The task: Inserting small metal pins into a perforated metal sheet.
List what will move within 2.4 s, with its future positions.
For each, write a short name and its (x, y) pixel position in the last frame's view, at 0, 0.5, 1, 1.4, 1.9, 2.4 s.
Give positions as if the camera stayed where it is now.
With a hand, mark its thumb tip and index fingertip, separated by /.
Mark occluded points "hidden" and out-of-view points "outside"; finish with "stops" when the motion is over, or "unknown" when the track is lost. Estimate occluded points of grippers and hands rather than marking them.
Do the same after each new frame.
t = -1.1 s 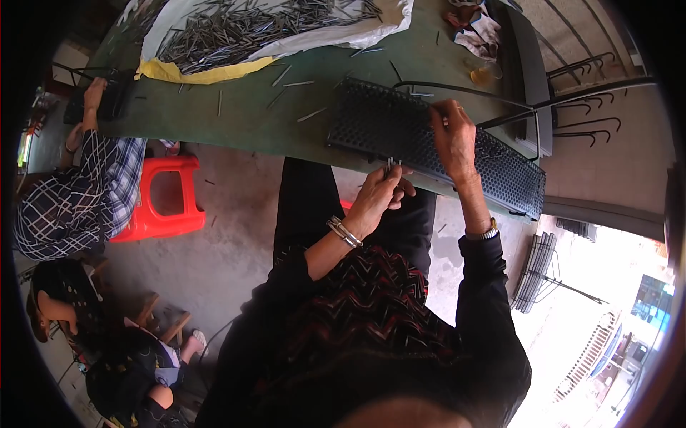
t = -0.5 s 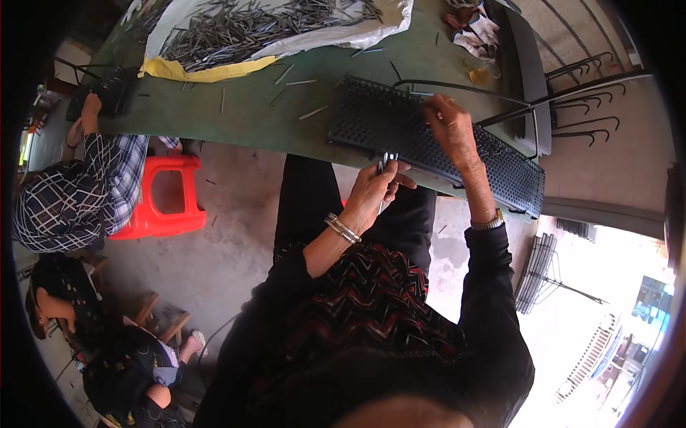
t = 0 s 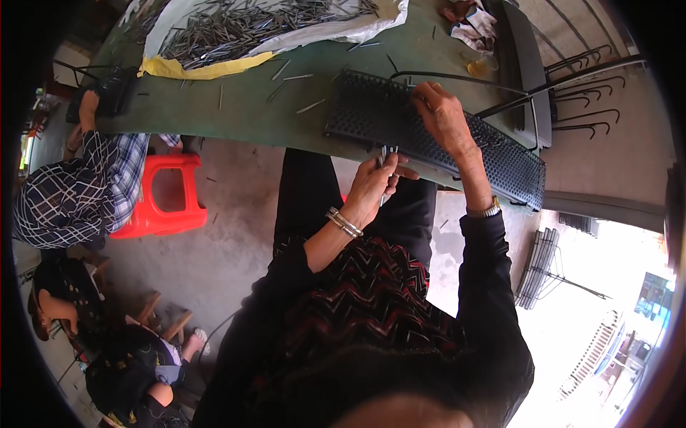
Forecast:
right hand: (417, 100)/(418, 93) (422, 101)/(423, 95) (424, 105)/(426, 100) (412, 138)/(409, 132) (439, 118)/(436, 115) (440, 107)/(438, 103)

